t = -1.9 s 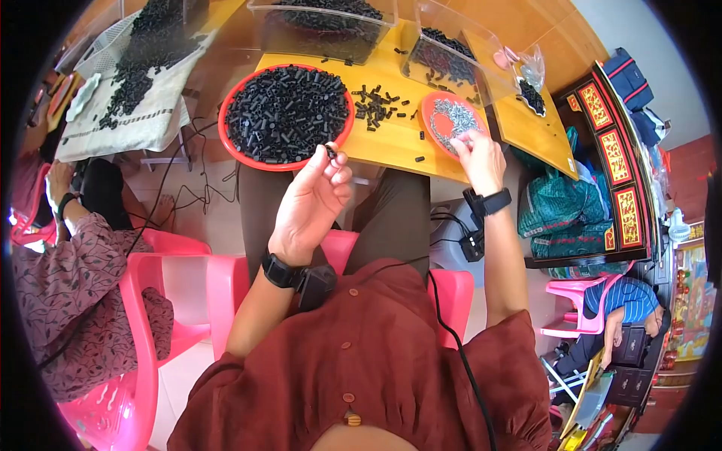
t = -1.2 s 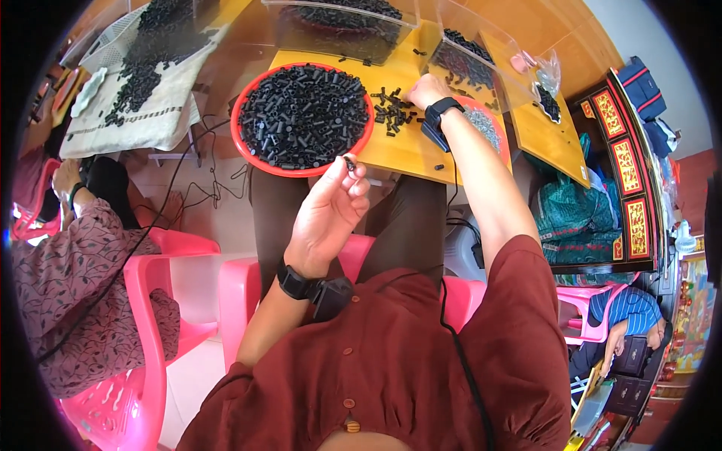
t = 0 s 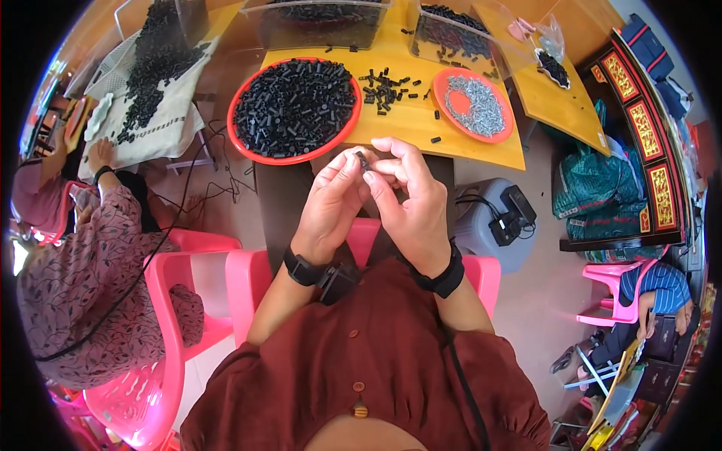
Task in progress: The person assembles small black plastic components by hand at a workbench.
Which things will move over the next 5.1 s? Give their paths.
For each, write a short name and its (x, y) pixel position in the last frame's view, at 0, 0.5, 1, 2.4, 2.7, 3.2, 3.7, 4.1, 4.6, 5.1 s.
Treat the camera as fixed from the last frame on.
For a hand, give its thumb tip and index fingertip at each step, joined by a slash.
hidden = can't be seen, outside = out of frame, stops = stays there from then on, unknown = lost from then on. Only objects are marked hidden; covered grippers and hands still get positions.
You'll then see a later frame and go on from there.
small black plastic piece: (361, 159) (369, 167) (373, 173) (415, 211) (422, 209) hidden hidden hidden hidden hidden
small black plastic piece: (367, 168) (379, 178) (379, 185) hidden hidden hidden hidden hidden hidden hidden
left hand: (353, 159)/(369, 155) (361, 165)/(376, 161) (364, 173)/(378, 167) (410, 198)/(418, 215) (406, 190)/(425, 211) (396, 184)/(411, 197) (394, 185)/(407, 197) (389, 184)/(399, 186) (374, 176)/(385, 176) (373, 179)/(382, 180)
right hand: (377, 177)/(384, 143) (387, 185)/(397, 149) (383, 192)/(390, 168) (413, 217)/(432, 202) (420, 218)/(440, 207) (449, 179)/(470, 180) (457, 142)/(458, 137) (431, 161)/(435, 157) (476, 115)/(475, 113) (479, 112)/(478, 110)

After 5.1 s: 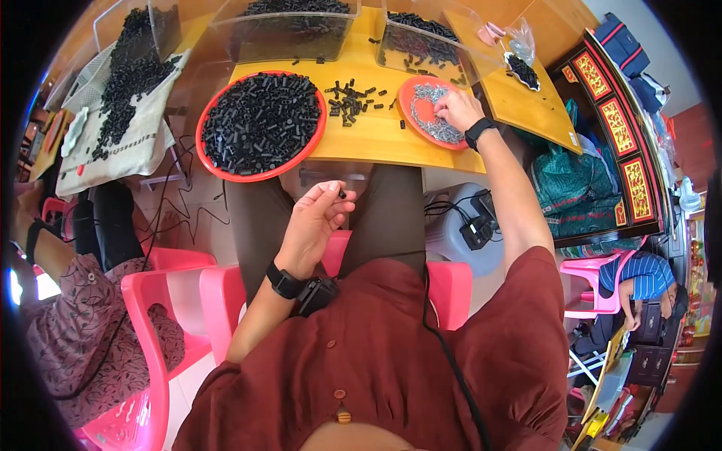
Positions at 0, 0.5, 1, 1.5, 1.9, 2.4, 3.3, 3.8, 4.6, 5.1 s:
small black plastic piece: (342, 194) (345, 194) (353, 198) (366, 191) (350, 184) (352, 185) (340, 180) (336, 178) (329, 176) (319, 177)
left hand: (331, 186)/(341, 186) (336, 186)/(345, 187) (349, 186)/(356, 187) (362, 193)/(364, 184) (347, 187)/(352, 181) (348, 189)/(351, 186) (334, 185)/(336, 182) (327, 182)/(329, 186) (322, 181)/(324, 181) (311, 172)/(320, 180)
right hand: (441, 114)/(440, 113) (440, 107)/(443, 107) (431, 117)/(425, 114) (370, 184)/(372, 169) (364, 180)/(358, 171) (363, 181)/(357, 178) (351, 184)/(346, 187) (345, 184)/(345, 182) (339, 184)/(334, 185) (412, 120)/(415, 122)

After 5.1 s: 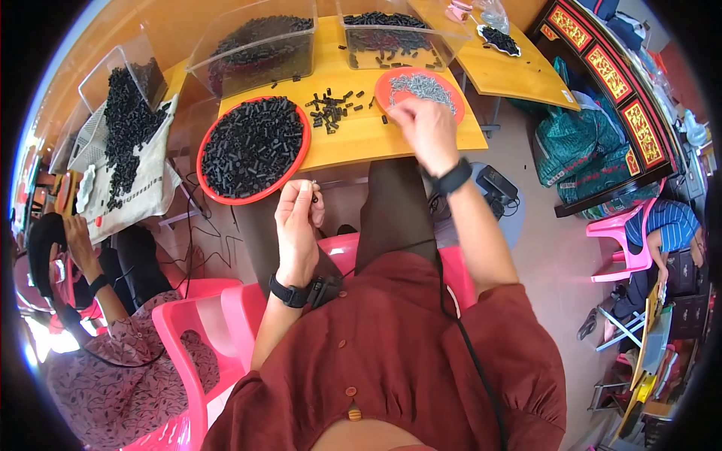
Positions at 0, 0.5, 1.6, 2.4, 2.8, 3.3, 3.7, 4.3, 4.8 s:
small black plastic piece: (315, 186) hidden (329, 193) hidden hidden (323, 189) (325, 189) (312, 188) (311, 182)
small black plastic piece: hidden hidden hidden hidden hidden (333, 134) (329, 148) (321, 180) (316, 191)
left hand: (307, 184)/(316, 189) (330, 189)/(338, 197) (314, 185)/(324, 184) (310, 186)/(319, 179) (307, 186)/(317, 178) (309, 186)/(319, 180) (315, 188)/(323, 186) (297, 183)/(308, 177) (295, 182)/(307, 172)
right hand: (393, 114)/(397, 115) (390, 133)/(391, 132) (339, 196)/(337, 189) (362, 113)/(363, 106) (350, 121)/(350, 118) (338, 138)/(341, 136) (331, 184)/(328, 180) (327, 186)/(327, 178) (326, 198)/(322, 188)

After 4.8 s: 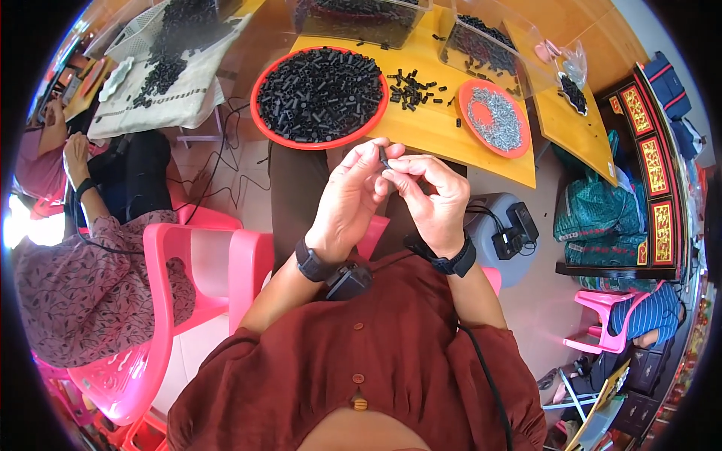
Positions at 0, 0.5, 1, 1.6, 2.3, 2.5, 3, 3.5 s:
small black plastic piece: (382, 153) (388, 160) (390, 159) (395, 168) (424, 188) (427, 198) hidden hidden
left hand: (368, 147)/(382, 142) (376, 154)/(385, 146) (375, 157)/(387, 151) (385, 158)/(394, 155) (413, 180)/(424, 194) (419, 186)/(427, 201) (412, 179)/(428, 201) (402, 171)/(420, 187)
right hand: (393, 175)/(395, 165) (396, 176)/(399, 171) (404, 175)/(408, 159) (393, 183)/(399, 146) (414, 202)/(426, 174) (418, 205)/(438, 189) (417, 203)/(442, 196) (492, 67)/(505, 65)

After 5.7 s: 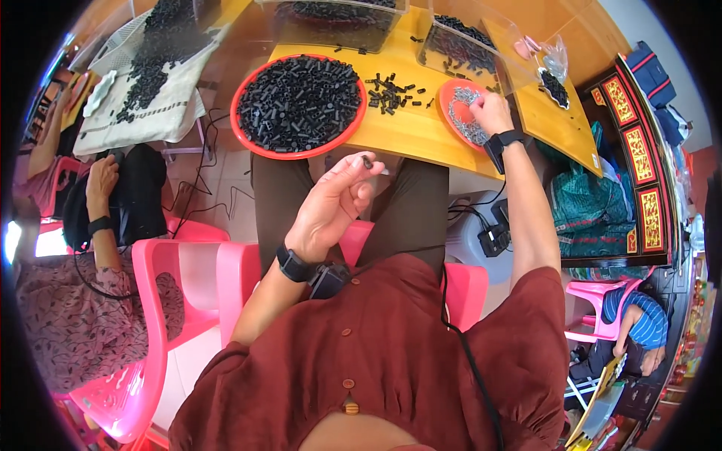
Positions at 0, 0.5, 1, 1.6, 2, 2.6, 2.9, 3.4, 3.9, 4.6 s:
small black plastic piece: (367, 162) (375, 168) (383, 171) (386, 167) (380, 165) (377, 162) (367, 154) (349, 145) stops
left hand: (356, 164)/(369, 157) (364, 164)/(377, 159) (372, 170)/(388, 169) (376, 165)/(388, 168) (370, 164)/(383, 167) (368, 161)/(381, 163) (357, 155)/(370, 153) (337, 146)/(353, 143) stops
right hand: (474, 106)/(476, 106) (391, 181)/(398, 172) (400, 182)/(410, 173) outside outside/(490, 449) outside/(506, 447) (461, 175)/(461, 175) (390, 115)/(388, 110) (388, 127)/(392, 126) (378, 134)/(387, 125)

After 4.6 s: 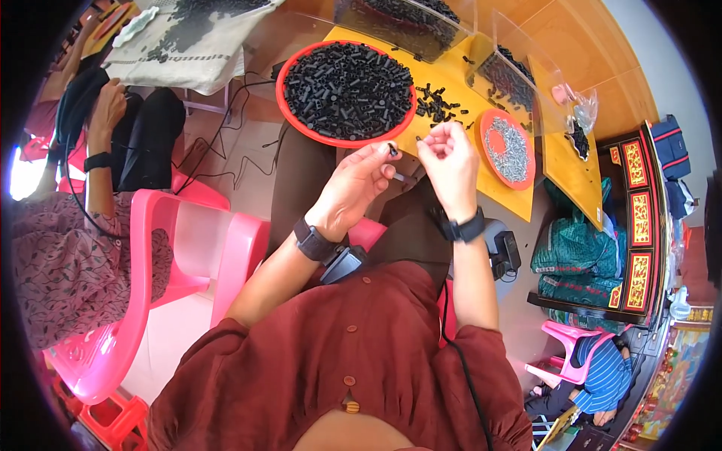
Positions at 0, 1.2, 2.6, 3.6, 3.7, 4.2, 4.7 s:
small black plastic piece: (393, 150) (408, 165) (429, 187) (431, 206) (431, 206) hidden hidden
left hand: (380, 147)/(393, 149) (399, 159)/(412, 163) (423, 184)/(426, 199) (423, 186)/(433, 207) (424, 187)/(433, 209) (416, 175)/(418, 184) outside
right hand: (423, 144)/(433, 138) (424, 175)/(439, 160) (427, 201)/(442, 178) (428, 214)/(442, 205) (428, 214)/(444, 206) (514, 107)/(524, 112) (466, 130)/(467, 121)

